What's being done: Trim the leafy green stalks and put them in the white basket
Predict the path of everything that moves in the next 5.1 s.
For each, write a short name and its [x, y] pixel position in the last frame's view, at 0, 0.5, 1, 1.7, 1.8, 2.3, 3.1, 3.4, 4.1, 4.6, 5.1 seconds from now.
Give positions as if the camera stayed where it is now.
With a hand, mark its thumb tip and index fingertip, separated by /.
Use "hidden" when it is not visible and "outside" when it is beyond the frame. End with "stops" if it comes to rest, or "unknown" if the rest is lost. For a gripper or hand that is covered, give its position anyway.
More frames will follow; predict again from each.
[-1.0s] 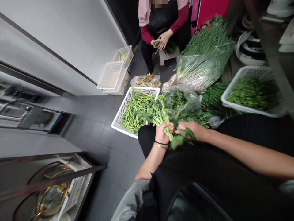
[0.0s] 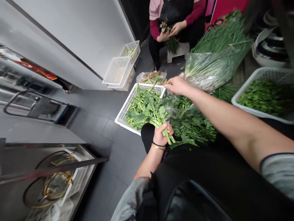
bunch of leafy green stalks: [158, 117] [167, 112] [163, 113] [161, 113] [163, 113] [160, 113] [169, 113] [161, 110] [159, 102] [169, 103] [167, 108]
left hand: [166, 124]/[167, 128] [179, 121]/[177, 121] [177, 119]/[174, 121] [175, 123]/[172, 121] [176, 126]/[175, 123] [172, 121]/[168, 119] [177, 125]/[176, 122] [170, 121]/[169, 118] [166, 107]/[163, 113] [176, 114]/[175, 113] [180, 118]/[175, 116]
right hand: [162, 89]/[167, 92] [181, 113]/[182, 112] [181, 119]/[185, 122] [191, 138]/[192, 135] [193, 134]/[188, 128] [192, 142]/[195, 141] [193, 130]/[199, 131] [182, 119]/[179, 116] [186, 116]/[184, 108] [178, 109]/[179, 114] [182, 106]/[186, 111]

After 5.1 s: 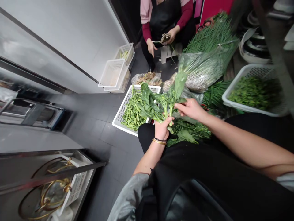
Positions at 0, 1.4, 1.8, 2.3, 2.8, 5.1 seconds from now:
bunch of leafy green stalks: [160, 109] [160, 113] [160, 111] [162, 113] [163, 112] [143, 103]
left hand: [172, 117]/[168, 116] [175, 120]/[172, 116] [171, 121]/[170, 121] [173, 122]/[172, 123] [168, 125]/[174, 125] [151, 112]/[150, 112]
right hand: [175, 106]/[179, 111] [169, 114]/[176, 115] [171, 116]/[177, 119] [172, 110]/[177, 113] [175, 111]/[179, 117] unknown

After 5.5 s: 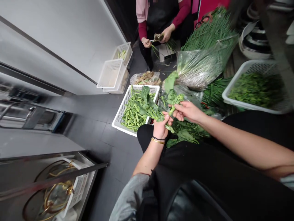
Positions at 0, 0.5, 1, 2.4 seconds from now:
bunch of leafy green stalks: [154, 110] [169, 115] [159, 113] [143, 114]
clear plastic bag of greens: [186, 98] [186, 98] [186, 98] [176, 105]
left hand: [169, 115]/[168, 115] [179, 121]/[180, 122] [172, 120]/[170, 120] [154, 111]/[155, 114]
right hand: [172, 106]/[173, 113] [179, 112]/[182, 116] [189, 129]/[191, 125] [171, 124]/[177, 128]

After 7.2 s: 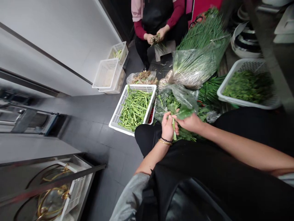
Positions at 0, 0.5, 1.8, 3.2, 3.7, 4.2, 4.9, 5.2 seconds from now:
bunch of leafy green stalks: [173, 120] [169, 118] [157, 108] [162, 97] [165, 98] [169, 100] hidden hidden
bunch of thick leafy stalks: hidden hidden hidden [174, 103] [172, 102] [183, 100] [174, 109] [171, 115]
left hand: [173, 115]/[174, 114] [169, 112]/[172, 111] [155, 106]/[159, 109] [166, 100]/[164, 100] [172, 113]/[172, 113] [172, 106]/[172, 105] [178, 125]/[174, 116] [180, 128]/[178, 120]

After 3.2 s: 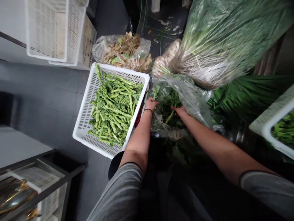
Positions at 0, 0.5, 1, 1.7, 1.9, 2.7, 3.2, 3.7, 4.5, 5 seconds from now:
bunch of leafy green stalks: [155, 95] [160, 102] [167, 111] hidden hidden hidden hidden hidden hidden hidden
bunch of thick leafy stalks: [171, 106] [167, 105] [189, 116] [195, 211] outside outside outside outside outside outside
clear plastic bag of greens: [179, 106] [173, 108] [183, 115] stops
left hand: [161, 103]/[158, 101] [166, 122]/[166, 121] [170, 122]/[170, 120] outside/[188, 206] outside outside/[172, 218] outside outside outside outside
right hand: [170, 107]/[174, 108] [167, 110]/[168, 108] [185, 119]/[188, 120] outside/[179, 204] outside/[168, 197] outside/[196, 194] outside outside outside outside

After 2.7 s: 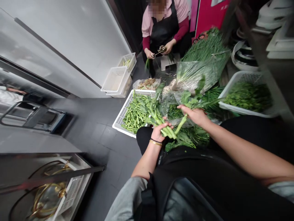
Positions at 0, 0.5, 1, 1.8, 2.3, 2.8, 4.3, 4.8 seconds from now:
bunch of thick leafy stalks: [157, 117] [157, 117] [161, 115] [155, 116] [158, 118] [159, 119] [127, 104] [167, 116]
leafy green stalk: [185, 115] [171, 115] [169, 118] [163, 114] [170, 118] [168, 119] hidden hidden
left hand: [168, 125]/[166, 121] [169, 127]/[166, 123] [171, 127]/[169, 122] [166, 126]/[163, 121] [169, 127]/[166, 122] [165, 128]/[166, 124] [137, 102]/[136, 103] [174, 126]/[175, 122]
right hand: [179, 109]/[175, 110] [172, 104]/[175, 109] [173, 119]/[171, 116] [175, 129]/[175, 130] [168, 112]/[171, 119] [172, 107]/[174, 112] [175, 129]/[178, 131] [171, 113]/[177, 118]

